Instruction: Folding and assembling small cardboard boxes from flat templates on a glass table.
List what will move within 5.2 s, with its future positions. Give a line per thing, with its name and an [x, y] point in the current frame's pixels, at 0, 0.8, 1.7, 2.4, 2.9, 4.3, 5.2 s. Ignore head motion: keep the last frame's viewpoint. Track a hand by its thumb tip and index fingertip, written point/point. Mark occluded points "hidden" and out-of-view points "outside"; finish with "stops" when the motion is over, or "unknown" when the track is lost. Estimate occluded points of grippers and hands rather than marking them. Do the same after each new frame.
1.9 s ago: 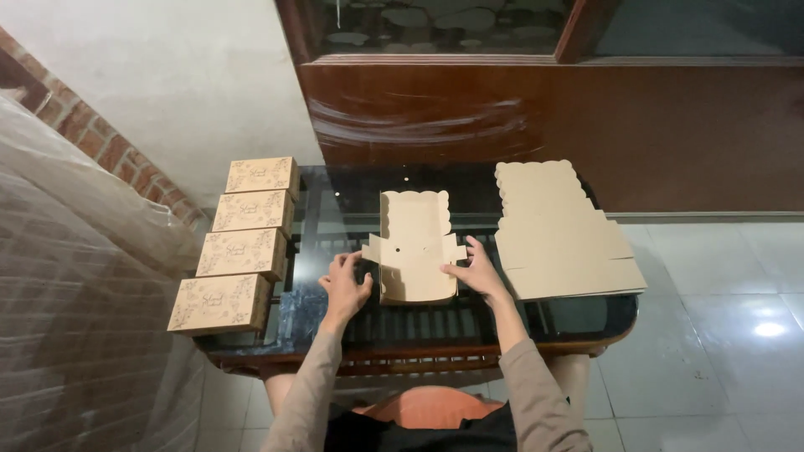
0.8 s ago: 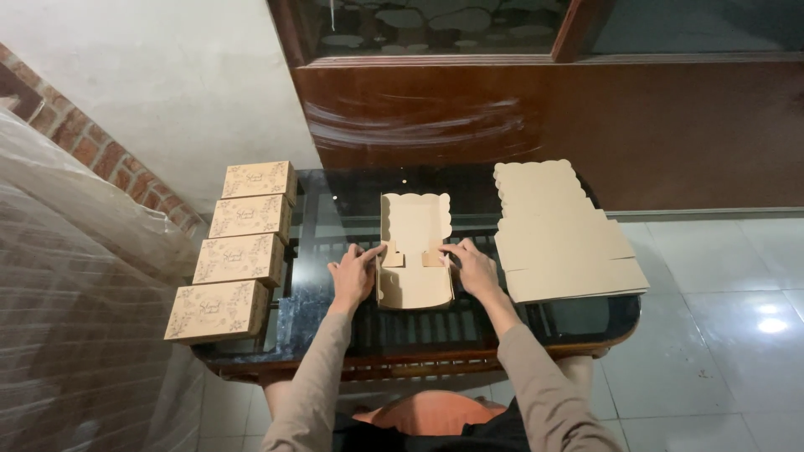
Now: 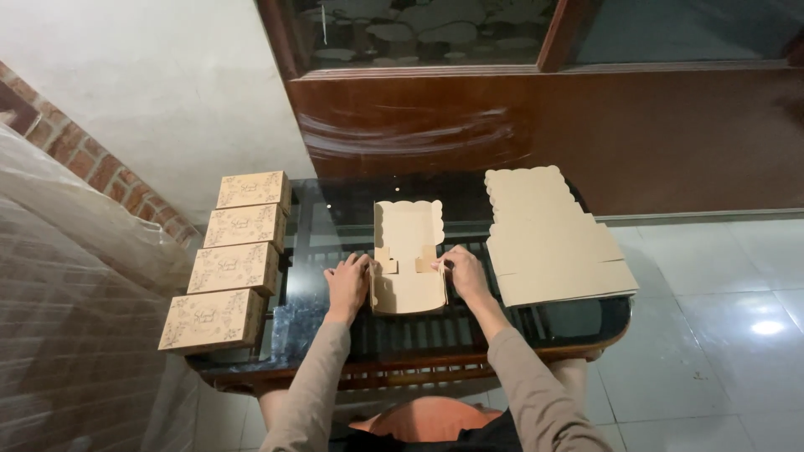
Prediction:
left hand: [368, 268]/[367, 271] [369, 277]/[375, 254] [421, 288]/[423, 282] [429, 264]/[423, 273] [438, 258]/[438, 279] [437, 267]/[436, 269] [446, 267]/[441, 277]
right hand: [436, 268]/[435, 263] [442, 272]/[433, 257] [452, 265]/[424, 241] [445, 251]/[431, 243] [448, 249]/[439, 252] [446, 266]/[450, 267] [450, 273]/[449, 272]

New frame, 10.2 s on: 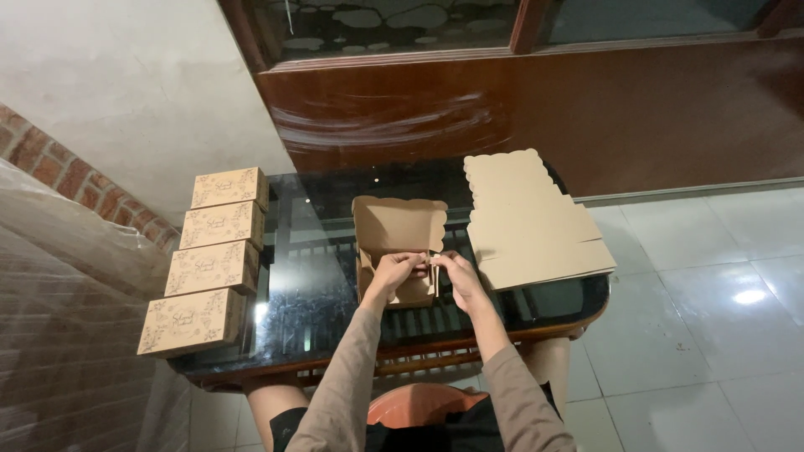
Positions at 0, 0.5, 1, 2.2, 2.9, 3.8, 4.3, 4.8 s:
left hand: [425, 255]/[425, 256] [426, 257]/[429, 258] [432, 262]/[431, 265] [427, 263]/[428, 264] [429, 262]/[430, 264] [356, 259]/[353, 265] [363, 260]/[363, 271] [360, 258]/[364, 270]
right hand: [428, 261]/[432, 259] [428, 257]/[428, 258] [426, 258]/[430, 261] [422, 257]/[431, 259] [422, 259]/[427, 262] [425, 257]/[427, 264] [370, 263]/[373, 261] [363, 258]/[364, 272]

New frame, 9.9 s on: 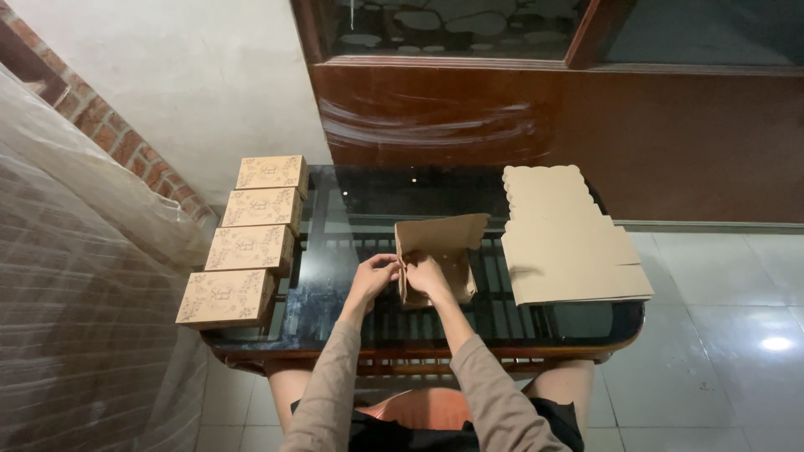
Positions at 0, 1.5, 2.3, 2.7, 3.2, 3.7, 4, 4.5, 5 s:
left hand: [401, 263]/[399, 255] [405, 265]/[400, 255] [409, 254]/[382, 241] [492, 252]/[472, 219] [468, 231]/[472, 229] [467, 235]/[477, 224] [473, 237]/[477, 229] [481, 232]/[478, 209] [392, 222]/[403, 211]
right hand: [400, 263]/[403, 264] [503, 251]/[502, 242] [474, 250]/[474, 240] [483, 254]/[480, 255] [470, 243]/[473, 241] [487, 234]/[481, 227] [476, 248]/[478, 241] [476, 259]/[476, 253] [478, 256]/[471, 252]

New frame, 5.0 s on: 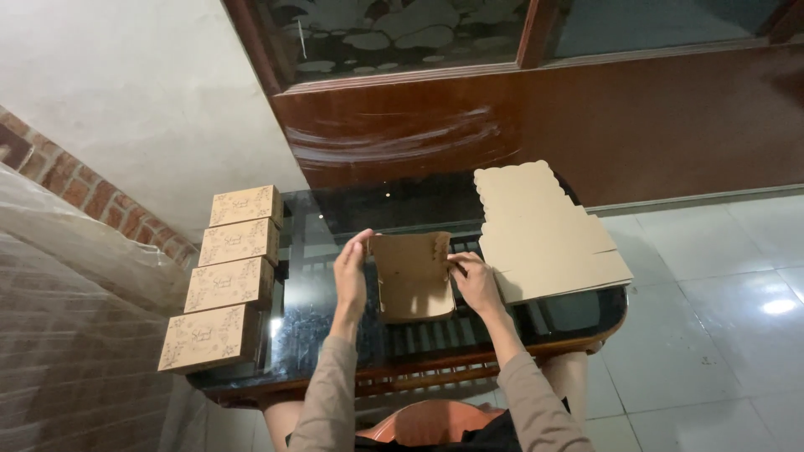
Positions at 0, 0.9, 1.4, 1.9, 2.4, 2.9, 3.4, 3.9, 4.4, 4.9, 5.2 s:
brown cardboard box with scalloped lid: [413, 276] [407, 278] [408, 281] [404, 284] [406, 283] [409, 281] [415, 284] [415, 287] [417, 288] stops
left hand: [359, 243]/[370, 230] [376, 245]/[378, 244] [368, 244]/[370, 243] [374, 255]/[371, 250] [378, 272]/[375, 264] [378, 272]/[377, 264] [384, 253]/[384, 239] [377, 255]/[380, 244] [379, 266]/[390, 259] [386, 261]/[387, 250] [386, 261]/[385, 250]
right hand: [452, 264]/[444, 261] [372, 248]/[373, 245] [372, 246]/[370, 243] [369, 249]/[364, 244] [374, 248]/[367, 245] [430, 239]/[408, 222] [451, 244]/[445, 234] [448, 248]/[440, 239] [447, 258]/[442, 255] [447, 249]/[447, 241] [446, 258]/[447, 252]

